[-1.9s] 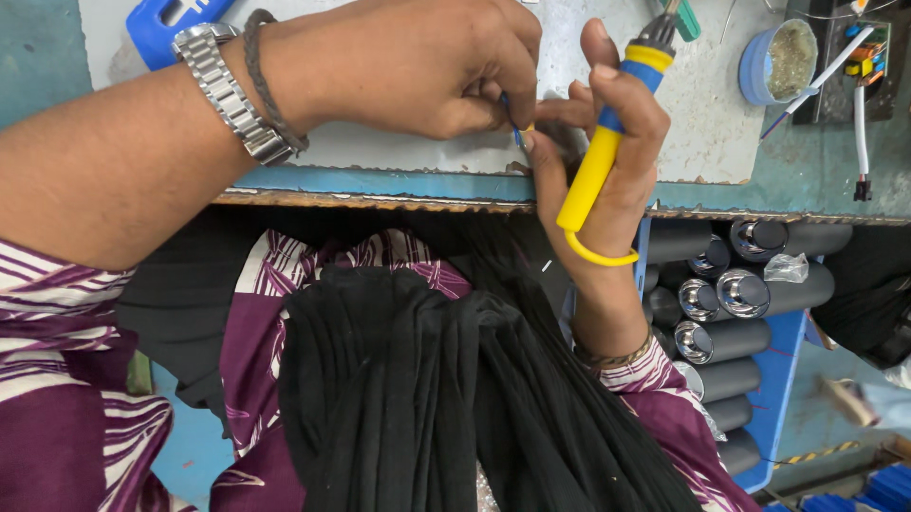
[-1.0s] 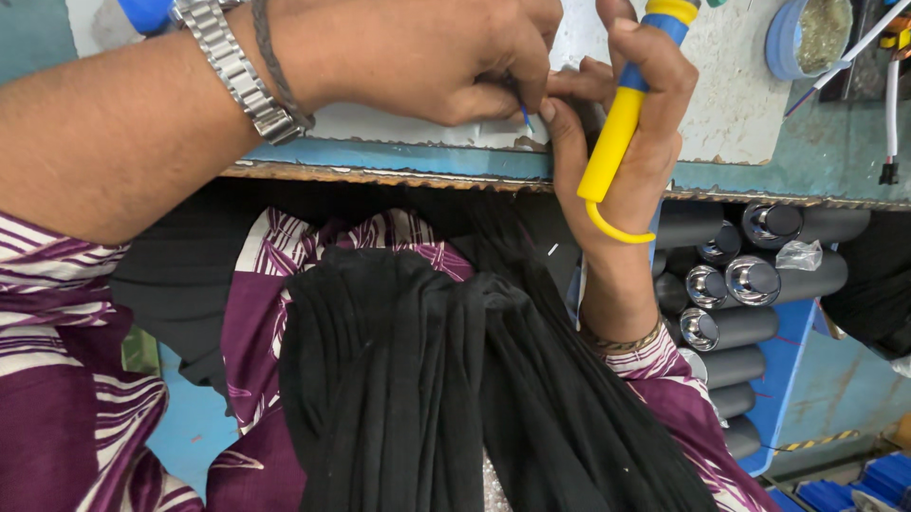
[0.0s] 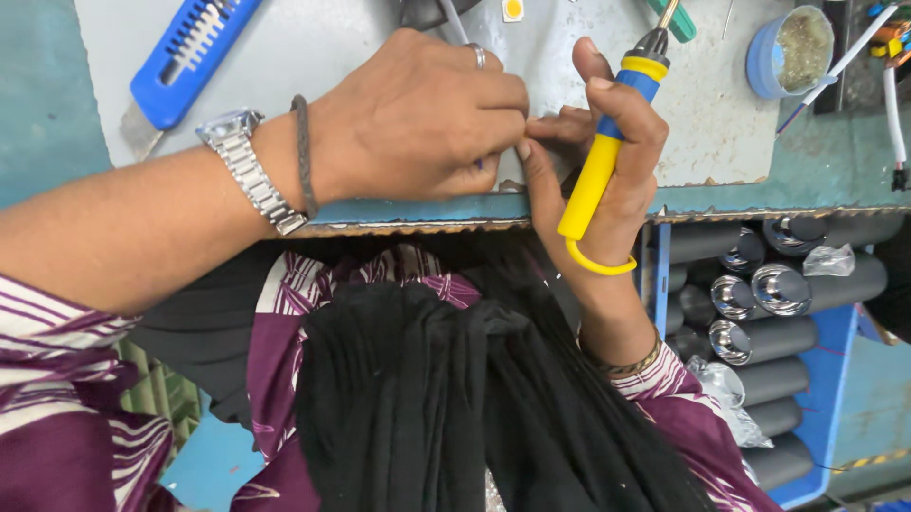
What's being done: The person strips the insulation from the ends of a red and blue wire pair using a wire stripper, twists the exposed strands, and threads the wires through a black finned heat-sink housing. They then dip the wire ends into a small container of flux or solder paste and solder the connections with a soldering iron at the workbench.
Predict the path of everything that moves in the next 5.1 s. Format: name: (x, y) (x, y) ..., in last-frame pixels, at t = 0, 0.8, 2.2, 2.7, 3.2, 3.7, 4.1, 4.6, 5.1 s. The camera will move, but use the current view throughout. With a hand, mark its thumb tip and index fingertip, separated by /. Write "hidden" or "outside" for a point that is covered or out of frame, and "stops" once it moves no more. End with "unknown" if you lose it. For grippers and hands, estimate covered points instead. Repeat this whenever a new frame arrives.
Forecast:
yellow and blue soldering iron: (638, 82) (680, 121) (733, 205) (769, 212) (737, 203) (726, 198) (739, 199) (737, 177) (782, 191)
white cable with red and blue wires: (455, 24) (456, 13) (494, 146) stops
left hand: (492, 151)/(491, 132) (487, 147)/(479, 126) (492, 127)/(491, 120) stops
right hand: (527, 140)/(596, 106) (568, 159)/(646, 139) (774, 204)/(803, 194) (820, 208)/(835, 199) (776, 196)/(800, 193) (780, 188)/(801, 179) (785, 186)/(808, 185) (780, 156)/(807, 157) (828, 167)/(844, 159)

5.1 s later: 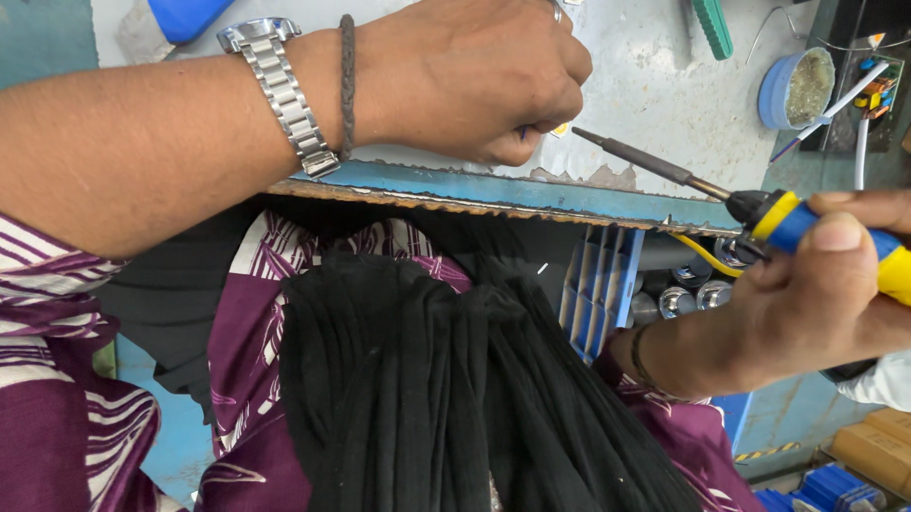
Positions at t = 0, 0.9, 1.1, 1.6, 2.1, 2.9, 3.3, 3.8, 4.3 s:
yellow and blue soldering iron: (791, 225) (761, 208) (784, 218) (748, 222) (732, 233) (720, 239) (740, 252) (872, 265) (820, 243)
left hand: (525, 116)/(520, 107) (532, 105)/(523, 103) (529, 106)/(521, 103) (531, 106)/(524, 100) (532, 103)/(522, 102) (530, 106)/(519, 101) (526, 110)/(520, 103) (522, 124)/(520, 106) (514, 135)/(515, 109)
right hand: (843, 210)/(849, 204) (810, 197)/(833, 199) (811, 203)/(832, 201) (776, 217)/(806, 207) (785, 227)/(816, 216) (782, 239)/(835, 216) (816, 259)/(874, 230) (864, 287)/(886, 246) (884, 259)/(819, 239)

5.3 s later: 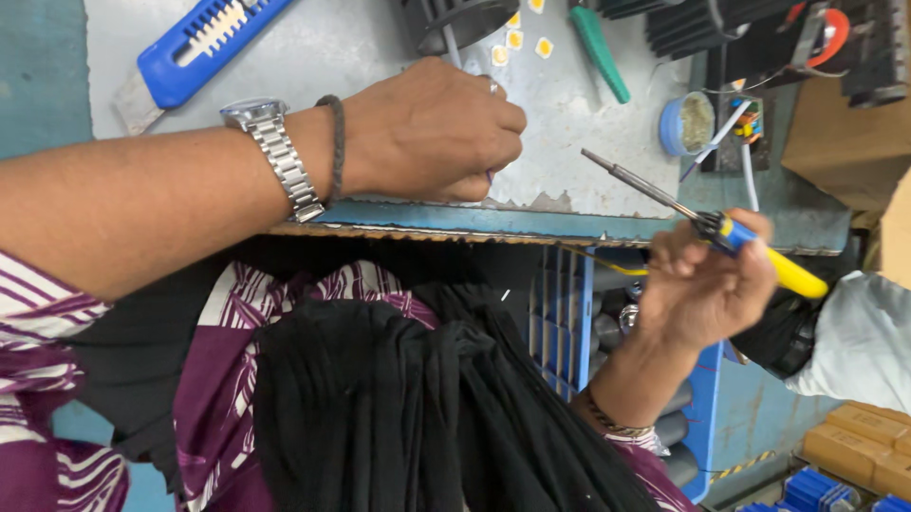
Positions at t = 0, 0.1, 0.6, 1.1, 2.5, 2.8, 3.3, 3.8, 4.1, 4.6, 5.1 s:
yellow and blue soldering iron: (736, 235) (745, 254) (670, 234) (658, 225) (660, 211) (658, 209) (676, 214) (666, 212) (659, 211) (659, 207) (663, 215)
right hand: (768, 247)/(735, 229) (780, 268)/(749, 249) (682, 237)/(722, 224) (668, 225)/(704, 211) (663, 211)/(678, 211) (662, 205)/(676, 206) (686, 211)/(705, 207) (674, 212)/(693, 209) (664, 208)/(683, 207) (663, 204)/(680, 202) (678, 214)/(689, 203)

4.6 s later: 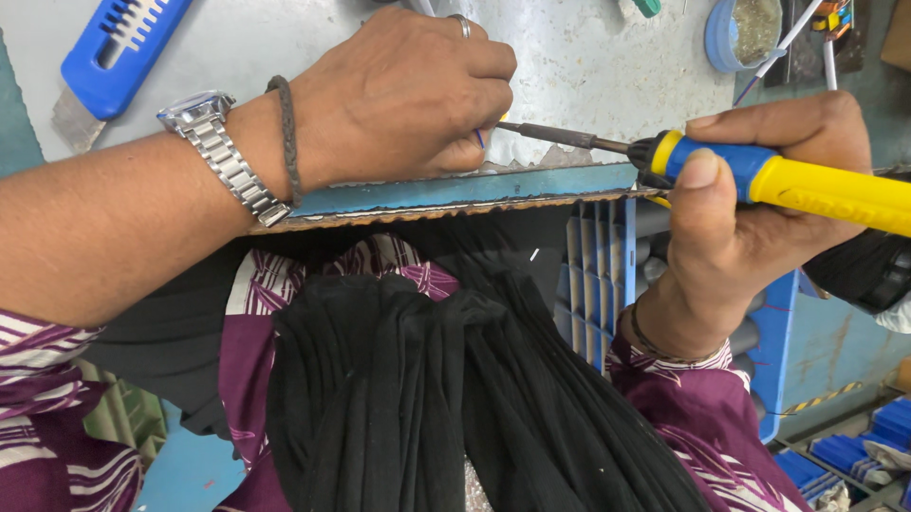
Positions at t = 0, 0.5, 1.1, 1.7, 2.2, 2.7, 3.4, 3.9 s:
yellow and blue soldering iron: (685, 158) (690, 167) (677, 164) (683, 163) (728, 167) (705, 182) (703, 147) (583, 69)
right hand: (688, 156)/(712, 147) (706, 167)/(724, 148) (702, 172)/(721, 149) (697, 172)/(718, 146) (746, 160)/(763, 140) (739, 183)/(752, 163) (656, 181)/(695, 152) (512, 128)/(564, 85)

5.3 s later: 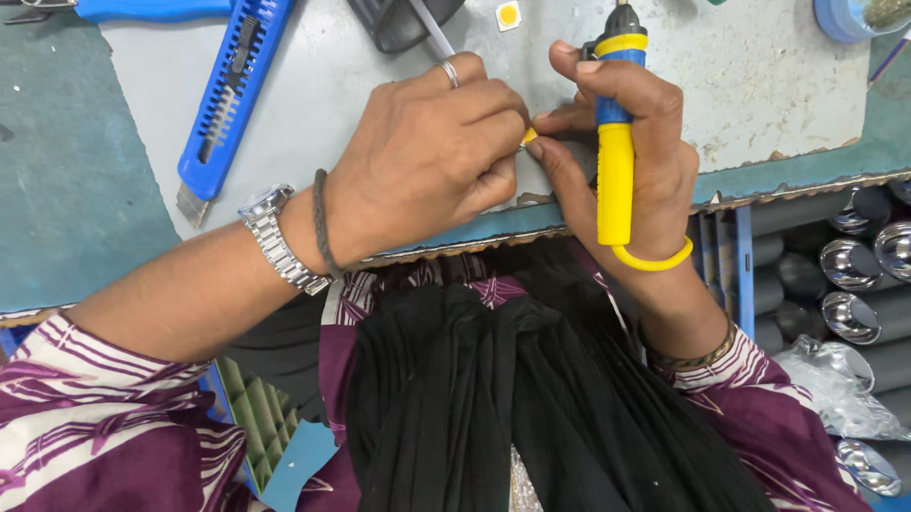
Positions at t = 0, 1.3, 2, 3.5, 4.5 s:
yellow and blue soldering iron: (621, 63) (888, 202) (732, 225) (704, 223) outside
white cable with red and blue wires: (433, 31) (448, 44) (449, 46) (453, 49) (443, 42)
right hand: (536, 134)/(597, 90) (901, 245)/(861, 209) (730, 225)/(759, 200) (683, 234)/(699, 202) outside

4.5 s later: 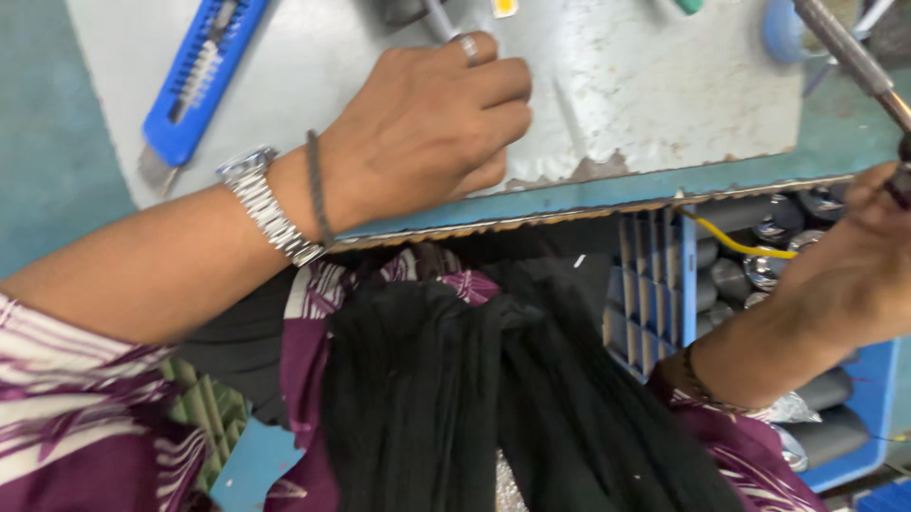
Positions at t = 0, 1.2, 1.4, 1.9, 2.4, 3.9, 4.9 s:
yellow and blue soldering iron: (902, 142) outside outside outside outside (741, 184) (738, 185)
white cable with red and blue wires: (441, 23) (435, 7) (436, 4) (437, 4) (435, 8) stops
left hand: (494, 150)/(481, 133) (503, 127)/(497, 126) (504, 124)/(499, 123) (499, 128)/(498, 124) (497, 137)/(492, 129) stops
right hand: outside/(884, 205) outside outside outside outside (758, 185)/(802, 162) (754, 187)/(808, 162)

